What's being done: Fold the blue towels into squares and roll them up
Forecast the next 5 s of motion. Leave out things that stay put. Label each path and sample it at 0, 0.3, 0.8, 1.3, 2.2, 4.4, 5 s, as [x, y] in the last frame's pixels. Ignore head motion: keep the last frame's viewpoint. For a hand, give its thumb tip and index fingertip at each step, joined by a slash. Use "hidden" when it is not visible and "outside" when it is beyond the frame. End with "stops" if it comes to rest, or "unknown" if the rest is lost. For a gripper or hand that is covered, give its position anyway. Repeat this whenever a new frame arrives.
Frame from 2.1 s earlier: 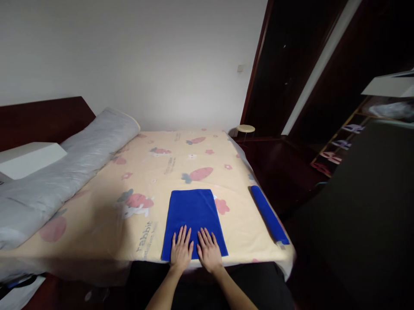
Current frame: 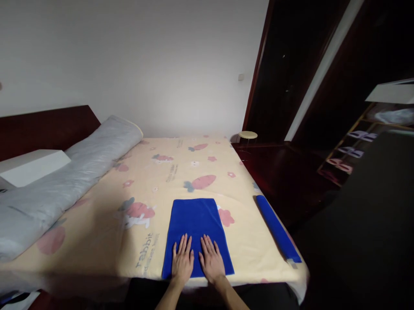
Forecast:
blue towel: [196, 236] [196, 236] [197, 233] [194, 230] [195, 224] [195, 229] [195, 233]
left hand: [189, 250]/[191, 236] [176, 254]/[179, 240] [190, 233]/[191, 223] [181, 235]/[181, 224] [177, 239]/[179, 227] unknown
right hand: [199, 252]/[200, 237] [210, 251]/[214, 237] [191, 245]/[190, 232] [200, 226]/[203, 215] [207, 204]/[209, 196] [215, 245]/[213, 232] [215, 258]/[211, 243]

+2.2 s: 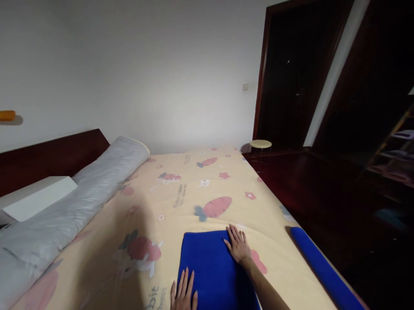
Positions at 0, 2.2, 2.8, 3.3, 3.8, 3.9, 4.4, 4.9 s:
blue towel: [212, 271] [212, 281] [214, 294] [214, 298] [216, 299] [215, 297] [214, 292] [213, 289]
right hand: [224, 240]/[227, 229] outside/[239, 289] outside outside outside outside outside outside

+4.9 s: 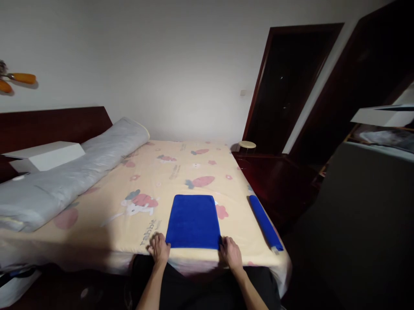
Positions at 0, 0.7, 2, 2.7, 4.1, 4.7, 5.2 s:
left hand: [166, 244]/[166, 240] [172, 242]/[167, 238] [185, 252]/[185, 237] [170, 252]/[176, 244] [187, 255]/[195, 249] [179, 252]/[186, 246] [177, 253]/[185, 241]
right hand: [223, 245]/[221, 243] [218, 244]/[218, 245] [207, 265]/[199, 246] [218, 253]/[210, 245] [202, 254]/[195, 248] [210, 254]/[205, 241] [207, 257]/[201, 241]

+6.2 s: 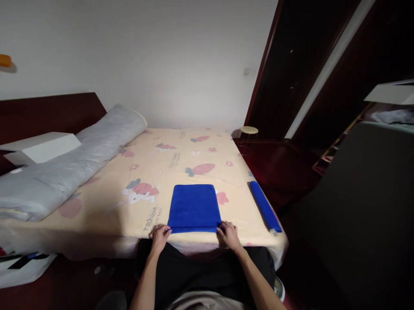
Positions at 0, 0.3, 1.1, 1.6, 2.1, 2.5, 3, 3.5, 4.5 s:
left hand: [169, 230]/[170, 230] [168, 228]/[172, 225] [186, 227]/[193, 223] [183, 226]/[190, 219] [179, 224]/[180, 215] [187, 223]/[193, 215] [183, 221]/[189, 213] [178, 219]/[180, 210] [185, 232]/[191, 225]
right hand: [218, 227]/[219, 229] [218, 225]/[215, 223] [199, 230]/[192, 224] [206, 227]/[200, 218] [211, 224]/[211, 214] [198, 226]/[193, 217] [207, 220]/[205, 210] [212, 216]/[213, 208] [214, 228]/[208, 223]

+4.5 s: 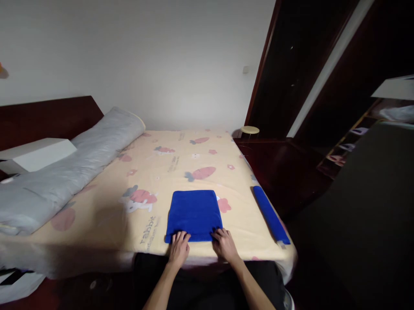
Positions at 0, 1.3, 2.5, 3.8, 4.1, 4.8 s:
left hand: [184, 245]/[191, 237] [192, 235]/[195, 233] [190, 232]/[196, 220] [186, 228]/[192, 218] [174, 224]/[176, 216] [171, 222]/[172, 213]
right hand: [216, 240]/[210, 234] [200, 237]/[196, 235] [197, 231]/[193, 223] [194, 227]/[190, 219] [205, 221]/[204, 212] [204, 221]/[204, 213]

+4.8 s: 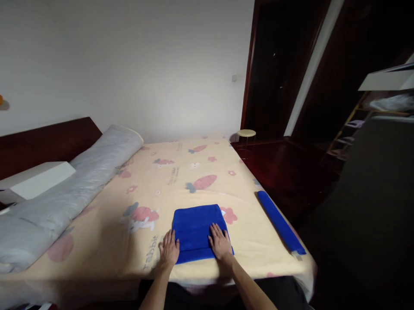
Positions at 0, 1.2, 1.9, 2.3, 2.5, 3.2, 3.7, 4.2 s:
left hand: [175, 240]/[175, 230] [191, 240]/[193, 229] [194, 262]/[201, 252] [180, 266]/[186, 253] [179, 264]/[187, 253] [184, 259]/[191, 251] [193, 253]/[197, 246] [189, 254]/[192, 245]
right hand: [210, 236]/[209, 226] [208, 235]/[205, 226] [209, 264]/[199, 253] [223, 257]/[216, 249] [223, 256]/[216, 249] [214, 256]/[212, 251] [214, 255]/[207, 244] [213, 251]/[209, 243]

